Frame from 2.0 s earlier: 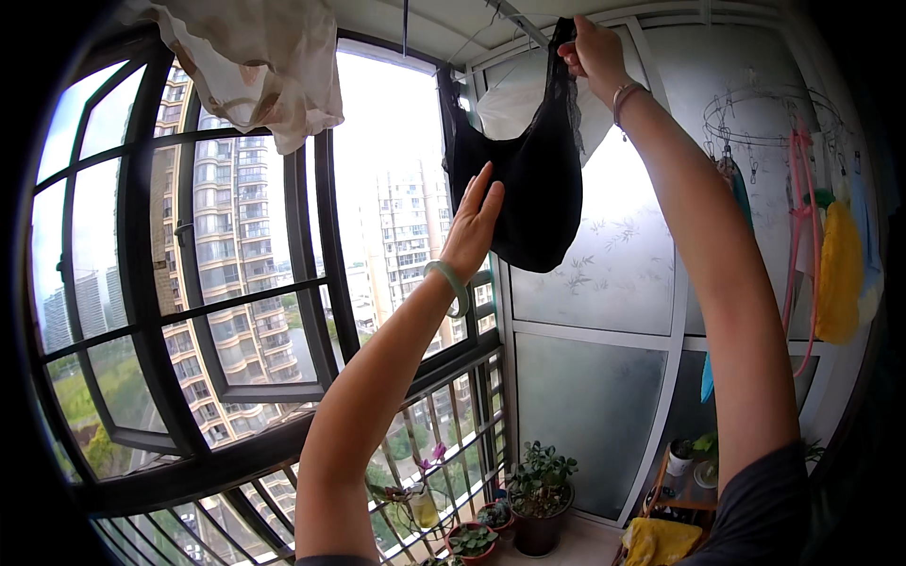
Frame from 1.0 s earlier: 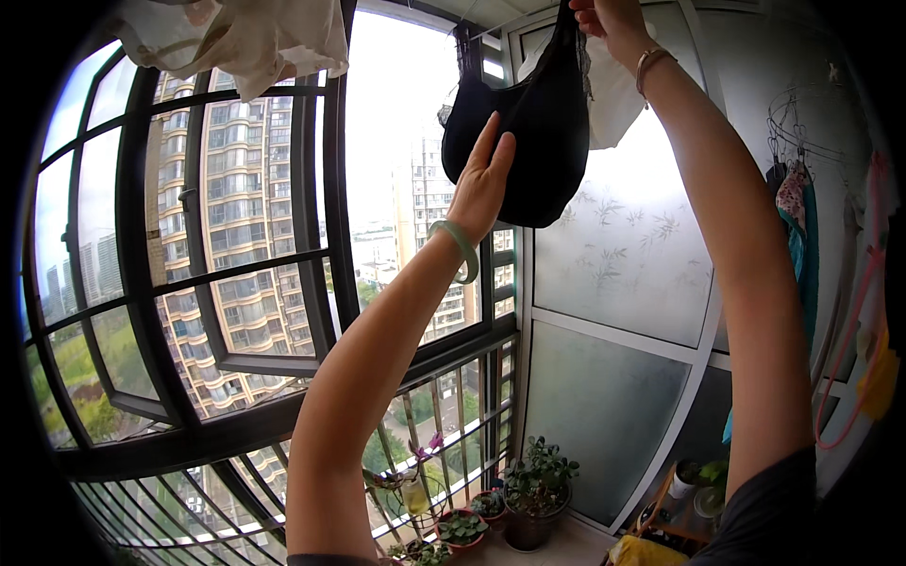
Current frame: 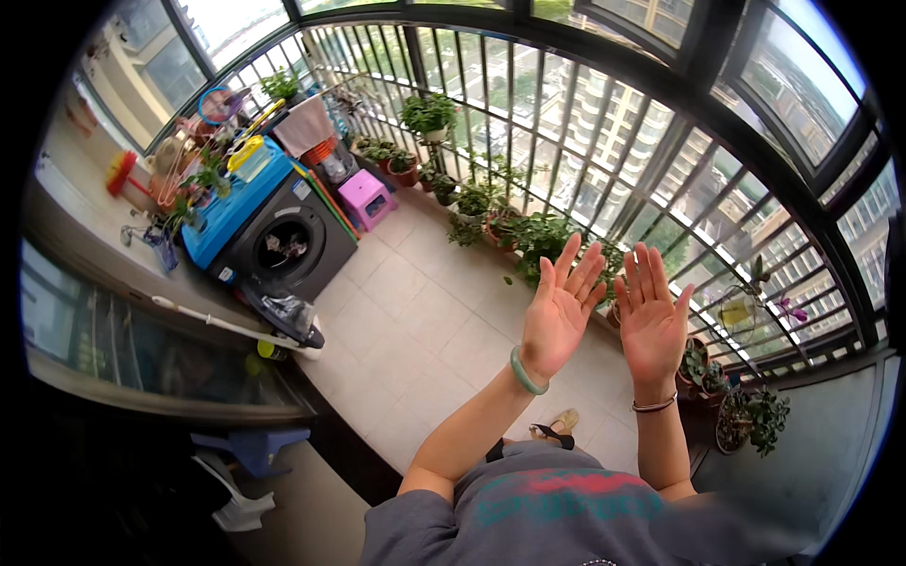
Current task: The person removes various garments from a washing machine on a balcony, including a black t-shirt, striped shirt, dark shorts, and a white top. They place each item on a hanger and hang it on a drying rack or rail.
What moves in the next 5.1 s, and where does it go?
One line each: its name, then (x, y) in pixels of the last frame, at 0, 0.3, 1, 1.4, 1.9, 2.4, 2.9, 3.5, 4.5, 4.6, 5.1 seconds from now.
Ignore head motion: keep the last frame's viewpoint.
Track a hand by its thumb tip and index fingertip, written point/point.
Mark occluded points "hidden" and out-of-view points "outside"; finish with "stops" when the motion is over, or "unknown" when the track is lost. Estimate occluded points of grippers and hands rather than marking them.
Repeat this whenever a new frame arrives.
pink striped t-shirt: (285, 248) (285, 248) (285, 248) (285, 248) (287, 250) (287, 247) (281, 218) (243, 196) (264, 167) (258, 174) (245, 174)
left hand: (542, 260)/(577, 237) (366, 311)/(384, 286) (317, 273)/(322, 264) (304, 270)/(308, 264) (293, 271)/(297, 267) (296, 269)/(300, 268) (282, 255)/(284, 256) (225, 239)/(227, 240) (229, 175)/(246, 169) (220, 172)/(239, 166) (214, 185)/(213, 191)
right hand: (691, 285)/(650, 249) (475, 263)/(436, 264) (337, 212)/(330, 230) (306, 229)/(305, 243) (290, 247)/(294, 248) (295, 234)/(297, 236) (282, 190)/(283, 191) (261, 150)/(262, 148) (284, 154)/(273, 147) (282, 165)/(276, 163) (243, 133)/(243, 141)

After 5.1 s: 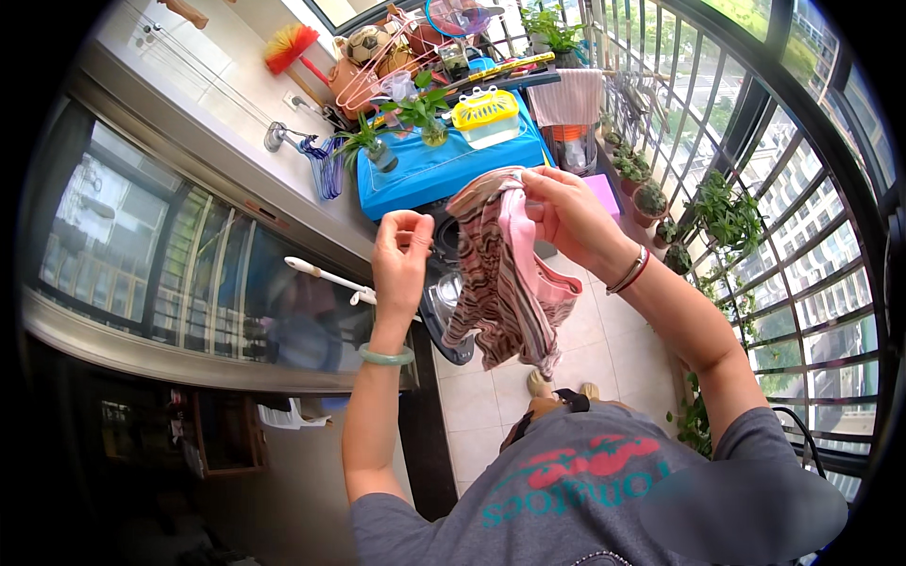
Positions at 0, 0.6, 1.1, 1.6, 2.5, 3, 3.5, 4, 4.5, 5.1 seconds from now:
pink striped t-shirt: (507, 269) (520, 242) (556, 280) (584, 267) (550, 260) (523, 264) (530, 247) (567, 257) (587, 224) (596, 140)
left hand: (435, 225)/(430, 224) (509, 196)/(507, 196) (637, 290)/(634, 272) (589, 347)/(579, 339) (608, 281)/(602, 276) (572, 270)/(570, 269) (625, 342)/(627, 332) (513, 256)/(528, 252) (566, 255)/(592, 261) (602, 165)/(614, 173)
right hand: (527, 170)/(520, 181) (562, 180)/(555, 176) (544, 253)/(531, 254) (590, 291)/(587, 266) (563, 280)/(557, 273) (560, 273)/(550, 273) (591, 318)/(587, 311) (556, 261)/(549, 257) (577, 250)/(573, 244) (617, 143)/(613, 150)

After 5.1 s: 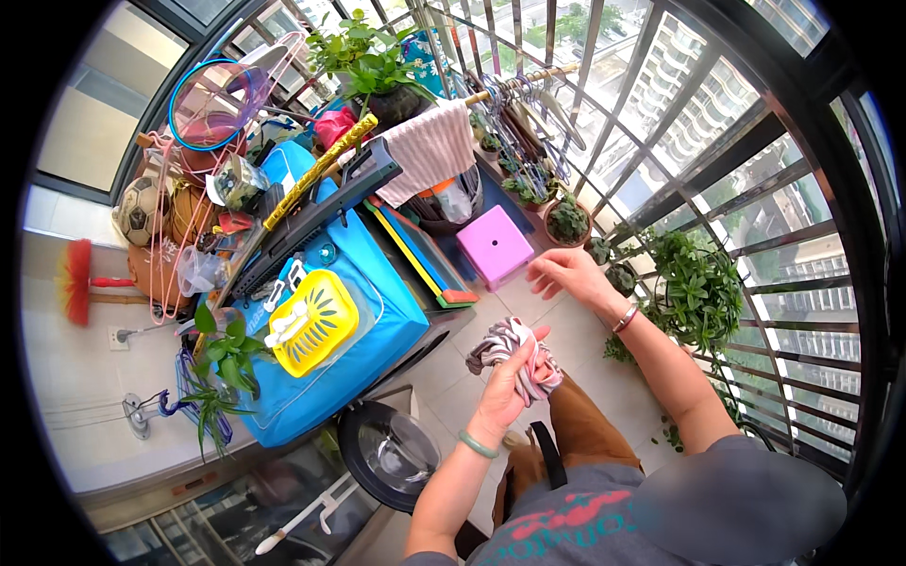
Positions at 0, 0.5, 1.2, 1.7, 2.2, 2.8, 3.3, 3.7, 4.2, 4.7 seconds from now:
pink striped t-shirt: (515, 358) (515, 249) (505, 246) (500, 243) (500, 271) (483, 359) (462, 564) outside outside outside
blue clothes hanger: hidden hidden hidden (496, 149) (519, 169) (501, 315) (433, 548) outside outside outside
left hand: (527, 342)/(545, 335) (529, 260)/(542, 261) (530, 246)/(539, 250) (536, 266)/(520, 279) (526, 295)/(514, 287) (499, 400)/(512, 384) (449, 565)/(449, 545) outside outside outside
right hand: (536, 264)/(531, 270) (505, 150)/(512, 146) (499, 146)/(501, 152) (493, 150)/(501, 151) (523, 169)/(528, 171) (556, 349)/(550, 336) (523, 508)/(517, 512) outside outside outside

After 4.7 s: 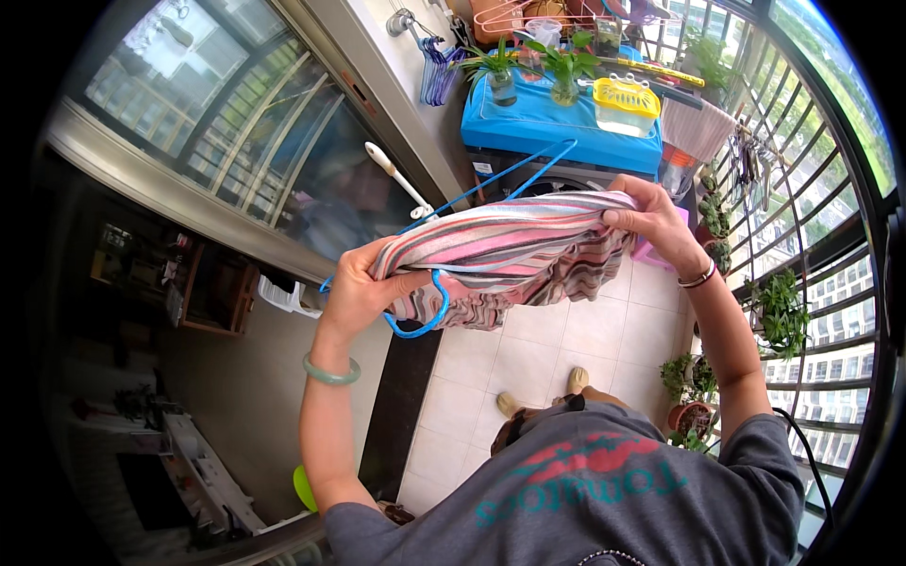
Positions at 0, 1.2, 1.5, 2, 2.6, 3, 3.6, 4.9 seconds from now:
pink striped t-shirt: (505, 255) (384, 312) (392, 331) (358, 327) (257, 391) (212, 414) (193, 414) (163, 355)
blue clothes hanger: (450, 233) (365, 282) (387, 316) (337, 244) (209, 351) (158, 414) (157, 437) (142, 332)
left hand: (427, 276)/(423, 248) (311, 284)/(321, 272) (314, 302)/(297, 277) (240, 352)/(252, 351) (201, 422)/(206, 425) (179, 469)/(182, 471) (186, 491)/(192, 494) (155, 392)/(150, 393)
right hand: (602, 215)/(610, 214) (489, 235)/(450, 214) (490, 240)/(458, 236) (443, 205)/(436, 188) (261, 287)/(257, 273) (209, 301)/(224, 288) (172, 332)/(165, 317) (155, 285)/(158, 283)

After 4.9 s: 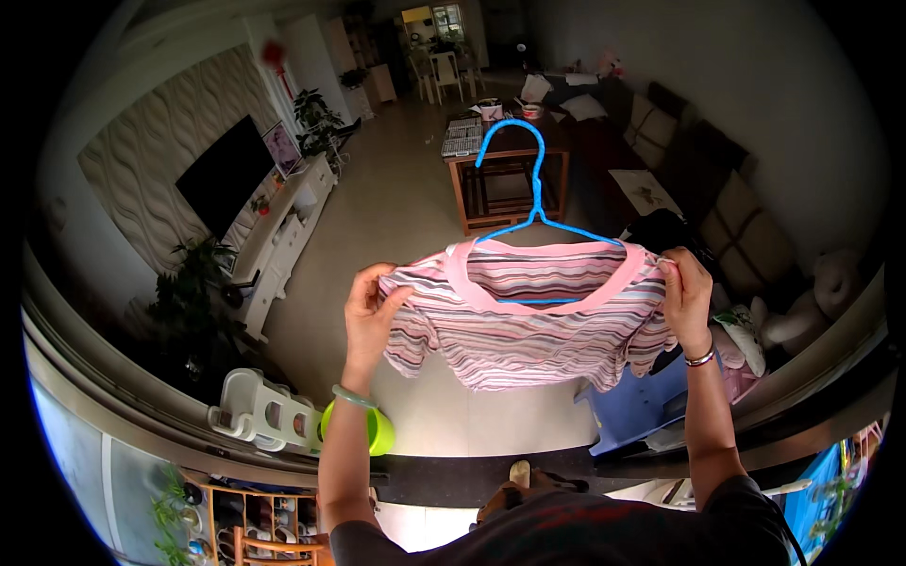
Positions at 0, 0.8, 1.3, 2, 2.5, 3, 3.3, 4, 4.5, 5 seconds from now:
pink striped t-shirt: (527, 323) (587, 273) (609, 252) (598, 233) (638, 260) (649, 282) (652, 275) (653, 277) (653, 277) hidden
blue clothes hanger: (538, 229) (599, 173) (634, 169) (642, 140) (688, 198) (707, 230) (711, 226) (723, 245) hidden hidden
left hand: (407, 287)/(394, 271) (526, 206)/(523, 203) (577, 188)/(577, 185) (589, 165)/(592, 162) (661, 207)/(660, 206) (683, 232)/(684, 232) (677, 225)/(680, 224) (657, 352)/(662, 377) (642, 515)/(637, 535) outside
right hand: (663, 260)/(664, 260) (680, 234)/(679, 233) (675, 258)/(678, 255) (640, 248)/(644, 247) (683, 285)/(683, 289) (706, 302)/(706, 310) (710, 308)/(710, 315) (666, 436)/(669, 407) outside outside

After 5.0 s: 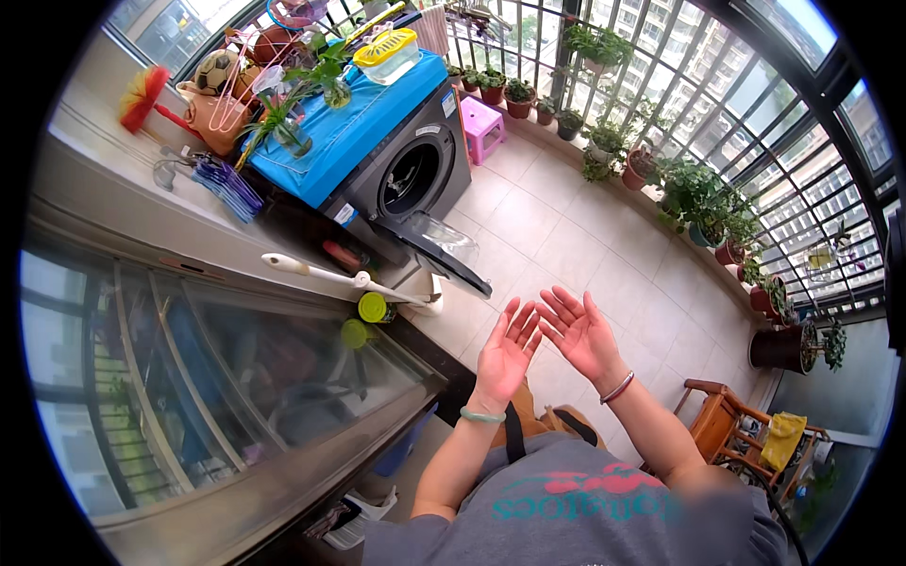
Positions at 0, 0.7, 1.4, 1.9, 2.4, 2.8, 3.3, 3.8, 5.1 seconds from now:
dark navy shorts: hidden hidden hidden (431, 189) (471, 203) (512, 206) (554, 230) (521, 194) (510, 102)
white top: hidden hidden (377, 191) (414, 195) (501, 195) (501, 195) (507, 213) (434, 172) (456, 82)
left hand: (501, 316)/(516, 301) (444, 198)/(450, 195) (366, 203)/(375, 212) (449, 205)/(452, 209) (446, 215)/(458, 219) (497, 223)/(499, 230) (510, 220)/(508, 224) (406, 174)/(406, 178) (503, 100)/(486, 92)
right hand: (589, 292)/(555, 289) (494, 167)/(472, 180) (443, 182)/(427, 191) (441, 185)/(433, 196) (482, 181)/(471, 178) (530, 196)/(523, 211) (573, 224)/(564, 232) (535, 186)/(525, 197) (531, 131)/(529, 110)

